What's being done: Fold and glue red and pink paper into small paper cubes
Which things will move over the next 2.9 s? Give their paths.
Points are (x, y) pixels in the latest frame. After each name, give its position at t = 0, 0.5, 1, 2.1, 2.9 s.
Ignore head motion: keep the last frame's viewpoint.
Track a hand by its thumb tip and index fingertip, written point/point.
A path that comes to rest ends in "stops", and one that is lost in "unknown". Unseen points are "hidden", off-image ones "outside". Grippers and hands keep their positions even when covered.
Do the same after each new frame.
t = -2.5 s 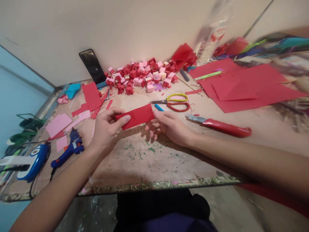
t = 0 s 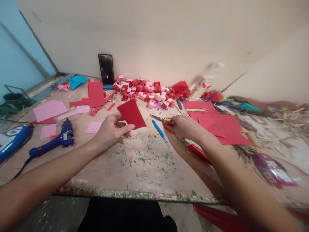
small folded red paper: (132, 114) (139, 146) (146, 150) (136, 138) (135, 139)
scissors with yellow and red handles: (166, 121) (171, 115) (167, 129) hidden (149, 146)
left hand: (137, 125)/(135, 121) (126, 132)/(134, 133) (133, 145)/(141, 146) (137, 127)/(135, 129) (137, 127)/(134, 129)
right hand: (166, 123)/(173, 128) (162, 124)/(164, 121) (151, 138)/(155, 133) unknown

